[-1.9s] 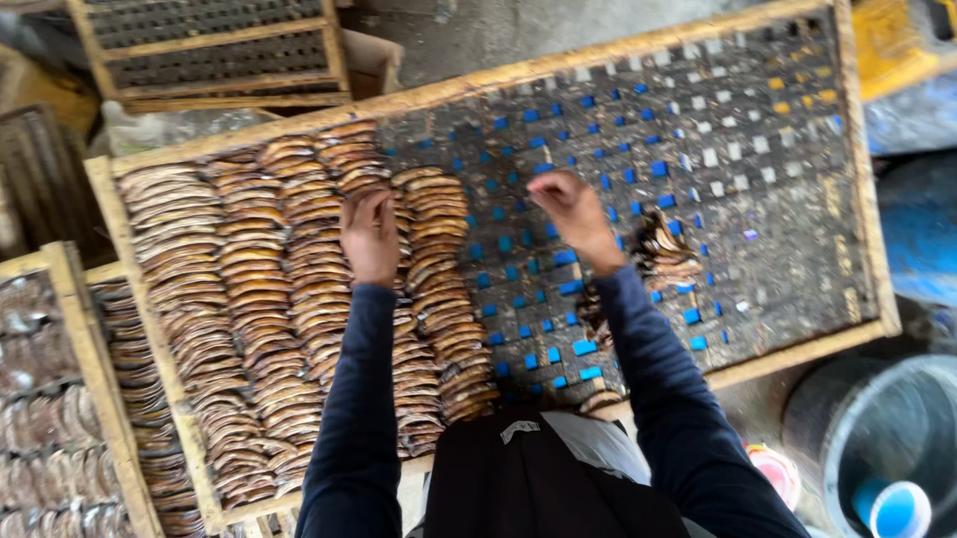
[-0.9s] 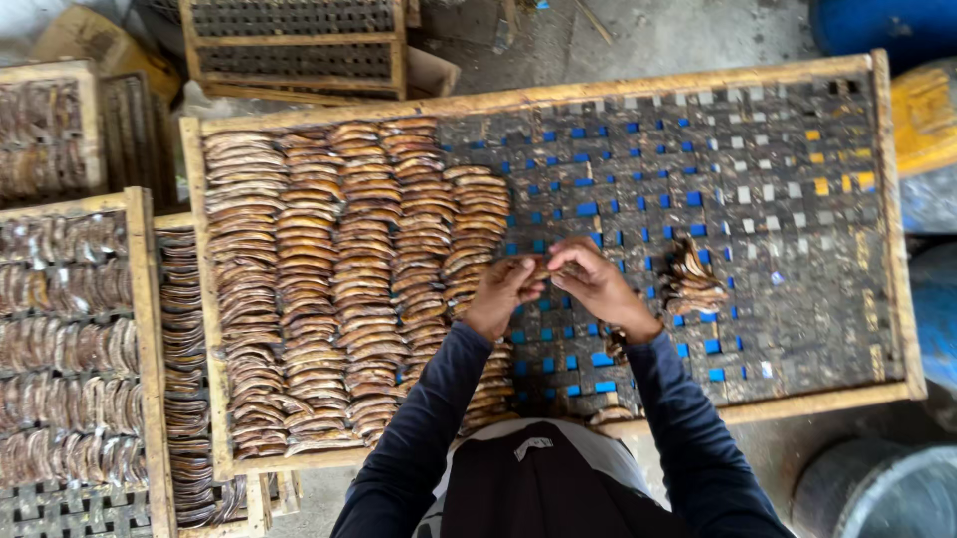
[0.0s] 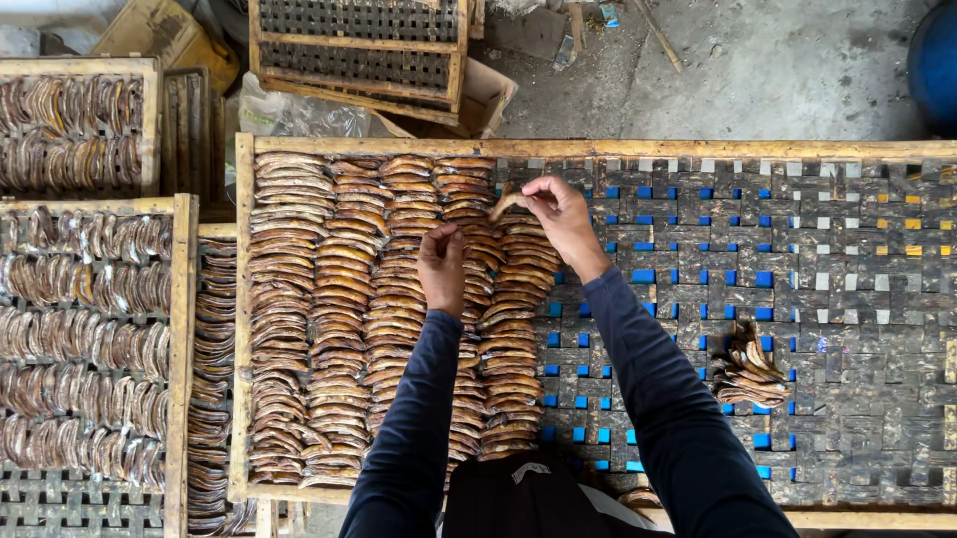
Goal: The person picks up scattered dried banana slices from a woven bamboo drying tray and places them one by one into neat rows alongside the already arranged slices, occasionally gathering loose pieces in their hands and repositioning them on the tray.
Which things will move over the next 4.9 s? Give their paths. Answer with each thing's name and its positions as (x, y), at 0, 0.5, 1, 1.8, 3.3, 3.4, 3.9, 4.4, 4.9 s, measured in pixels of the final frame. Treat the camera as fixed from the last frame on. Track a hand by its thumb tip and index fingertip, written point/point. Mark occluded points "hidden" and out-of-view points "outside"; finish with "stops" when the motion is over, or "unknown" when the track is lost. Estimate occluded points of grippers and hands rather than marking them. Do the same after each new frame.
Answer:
bunch of dried banana slices: (444, 247) (464, 228) (486, 206) hidden hidden hidden hidden hidden hidden
bunch of dried banana slices: hidden hidden hidden hidden (683, 406) (683, 406) (676, 407) (665, 390) (530, 331)
left hand: (456, 235)/(455, 228) (493, 229)/(486, 214) (491, 206)/(486, 194) (494, 210)/(504, 202) (448, 254)/(448, 243) (441, 297)/(441, 289) (540, 399)/(544, 390) (615, 410)/(625, 393) (526, 311)/(543, 296)
right hand: (524, 201)/(527, 191) (540, 214)/(522, 203) (537, 199)/(531, 183) (545, 207)/(538, 199) (715, 306)/(713, 298) (754, 367)/(755, 352) (673, 432)/(703, 405) (656, 403)/(675, 384) (562, 302)/(555, 273)

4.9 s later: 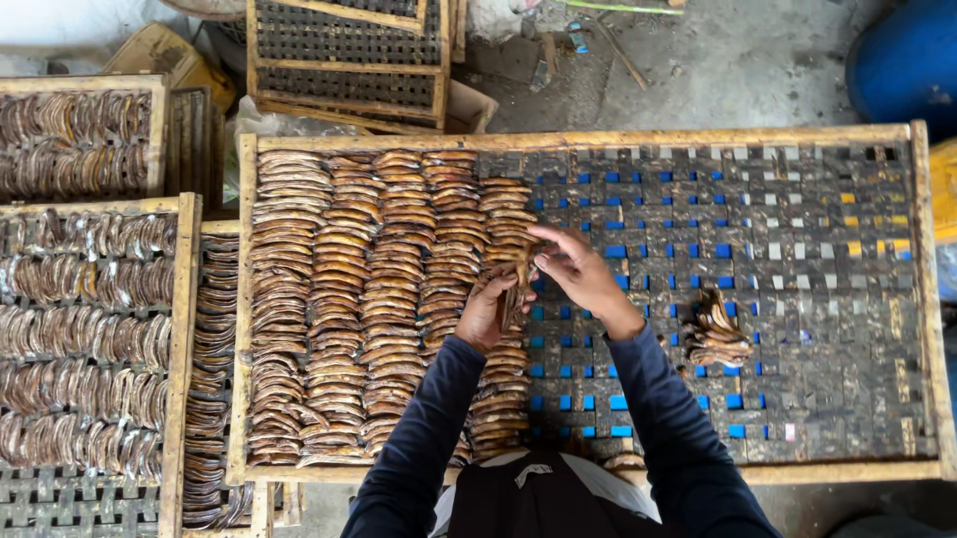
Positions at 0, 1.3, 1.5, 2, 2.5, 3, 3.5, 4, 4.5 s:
bunch of dried banana slices: (514, 296) (467, 195) (467, 193) (467, 190) (467, 186) (465, 184) (471, 178) (472, 181) (443, 222)
left hand: (510, 276)/(525, 264) (478, 191)/(472, 181) (485, 182)/(487, 166) (484, 188)/(485, 175) (458, 170)/(464, 165) (467, 159)/(462, 150) (445, 158)/(455, 147) (462, 173)/(452, 151) (423, 204)/(427, 197)
right hand: (541, 261)/(533, 234) (514, 169)/(512, 163) (513, 167)/(514, 163) (520, 166)/(519, 161) (502, 164)/(506, 154) (501, 154)/(504, 147) (498, 158)/(505, 147) (478, 170)/(470, 152) (514, 143)/(519, 134)

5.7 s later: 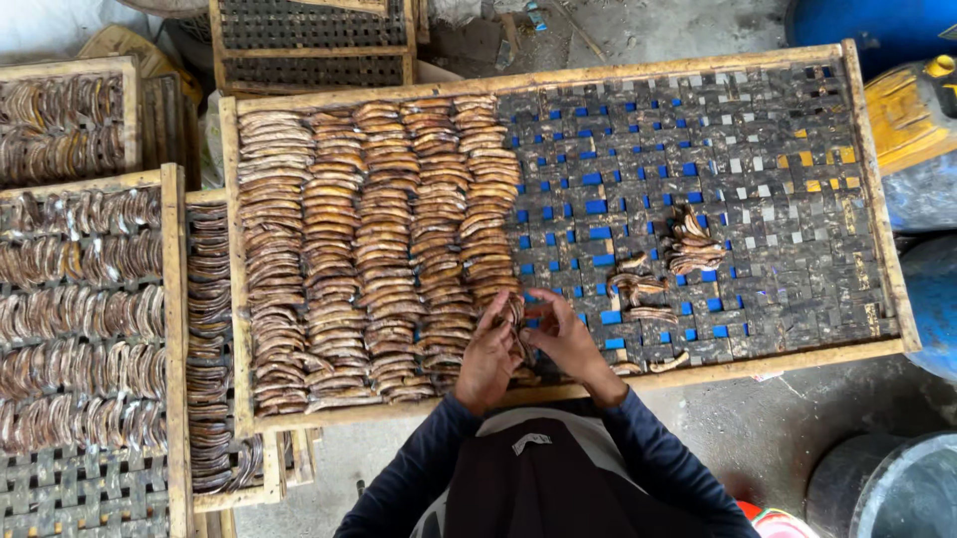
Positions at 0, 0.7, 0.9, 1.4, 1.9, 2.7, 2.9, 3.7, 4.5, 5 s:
bunch of dried banana slices: (511, 317) (519, 378) hidden hidden hidden (555, 393) (552, 384) hidden hidden hidden
dried banana slice: (650, 314) (650, 314) (650, 314) (650, 314) (650, 314) (650, 314) (650, 314) (650, 314) (640, 313) (591, 323)
left hand: (503, 325)/(505, 296) (501, 366)/(498, 346) (489, 372)/(494, 375) (549, 380)/(543, 367) (543, 370)/(533, 370) (540, 362)/(528, 328) (545, 369)/(554, 354) (543, 363)/(544, 350) (534, 369)/(532, 360) (560, 352)/(566, 342)
right hand: (527, 334)/(534, 293) (567, 365)/(563, 357) (563, 360)/(560, 360) (569, 374)/(566, 371) (587, 376)/(586, 372) (560, 374)/(554, 365) (568, 366)/(563, 362) (563, 362)/(560, 350) (642, 317)/(644, 303) (596, 344)/(602, 326)

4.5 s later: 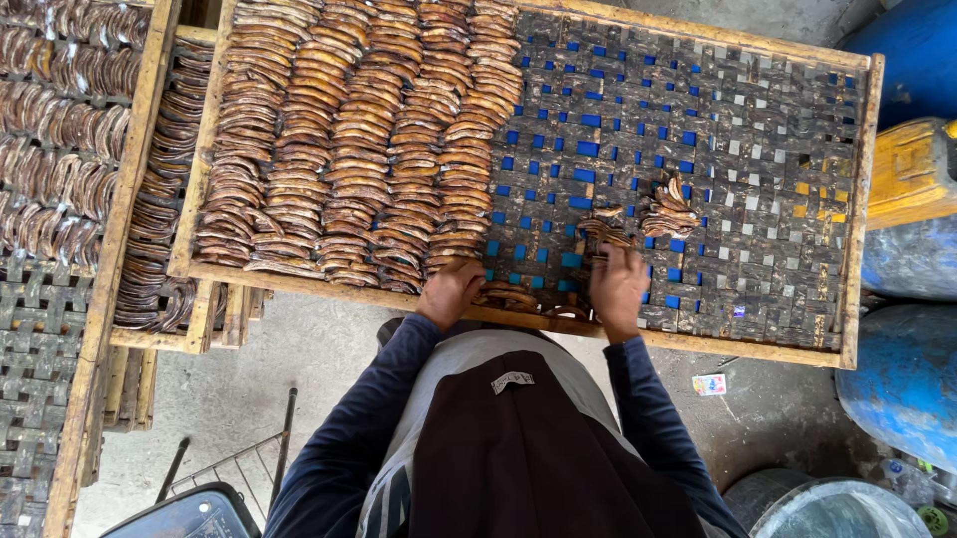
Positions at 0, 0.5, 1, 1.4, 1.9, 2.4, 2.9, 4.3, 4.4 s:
dried banana slice: (601, 262) (549, 251) (498, 256) (497, 272) (501, 270) (506, 270) hidden hidden hidden
left hand: (481, 280)/(481, 272) (511, 271)/(520, 267) (490, 267)/(491, 264) (485, 276)/(489, 263) (483, 281)/(485, 266) (488, 271)/(482, 264) (517, 261)/(514, 238) (504, 254)/(506, 247) (506, 254)/(508, 246)
right hand: (601, 264)/(607, 250) (547, 270)/(558, 255) (498, 258)/(494, 245) (510, 271)/(513, 262) (514, 274)/(519, 266) (577, 256)/(591, 247) (544, 255)/(547, 249) (614, 239)/(622, 234) (607, 243)/(621, 231)

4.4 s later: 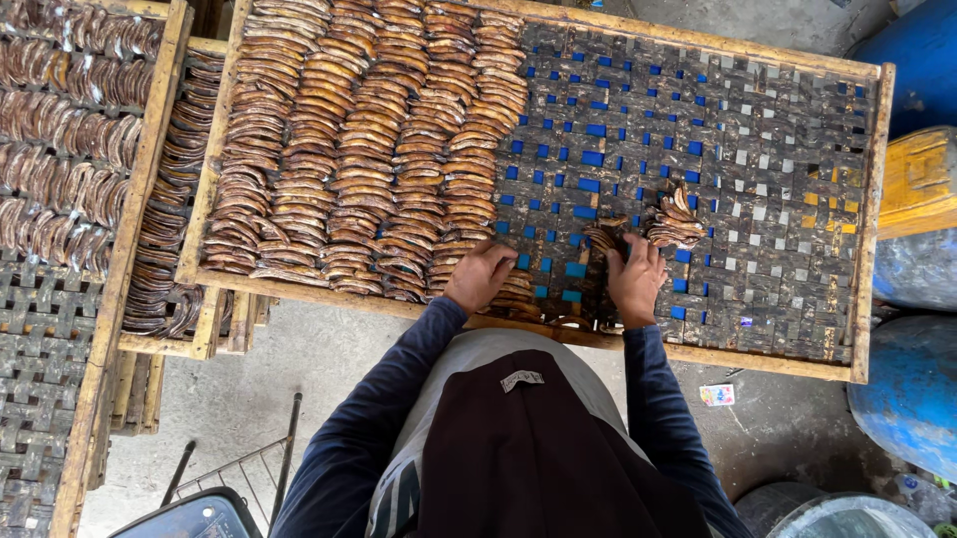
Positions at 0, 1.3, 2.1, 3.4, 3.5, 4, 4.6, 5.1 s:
bunch of dried banana slices: (606, 242) (484, 272) (472, 261) (500, 288) (504, 288) (500, 272) hidden hidden
left hand: (509, 263)/(512, 256) (482, 249)/(487, 264) (491, 264)/(485, 254) (494, 258)/(491, 251) (499, 260)/(492, 256) (496, 239)/(499, 249) (500, 252)/(499, 246) (497, 260)/(487, 247)
right hand: (612, 253)/(625, 241) (511, 263)/(509, 254) (510, 257)/(513, 246) (508, 281)/(515, 254) (513, 281)/(518, 255) (514, 255)/(510, 244) (526, 261)/(528, 256) (578, 241)/(571, 229)

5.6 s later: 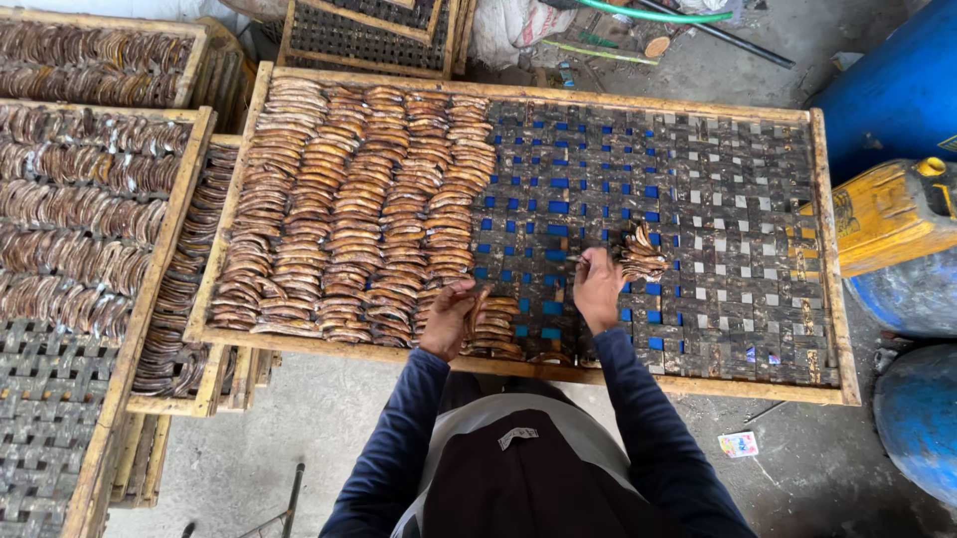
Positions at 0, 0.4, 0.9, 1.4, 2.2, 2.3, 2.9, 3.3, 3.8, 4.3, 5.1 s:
bunch of dried banana slices: (476, 306) (484, 295) hidden hidden (476, 282) (471, 282) (480, 291) (480, 280) hidden hidden hidden
small dried banana slice: (577, 259) (500, 286) hidden hidden hidden hidden hidden hidden hidden hidden hidden
left hand: (471, 298)/(472, 282) (501, 284)/(502, 270) (482, 286)/(484, 279) (477, 292)/(477, 289) (471, 268)/(480, 264) (472, 273)/(475, 257) (481, 273)/(487, 264) (485, 287)/(481, 264) (488, 281)/(487, 274) (484, 284)/(490, 275) (521, 347)/(521, 345)
right hand: (581, 259)/(583, 250) (497, 285)/(496, 278) (497, 282)/(498, 278) (505, 285)/(506, 284) (486, 274)/(486, 267) (489, 276)/(488, 269) (488, 275)/(496, 263) (497, 277)/(496, 269) (505, 278)/(505, 271) (556, 283)/(560, 276) (628, 274)/(637, 252)

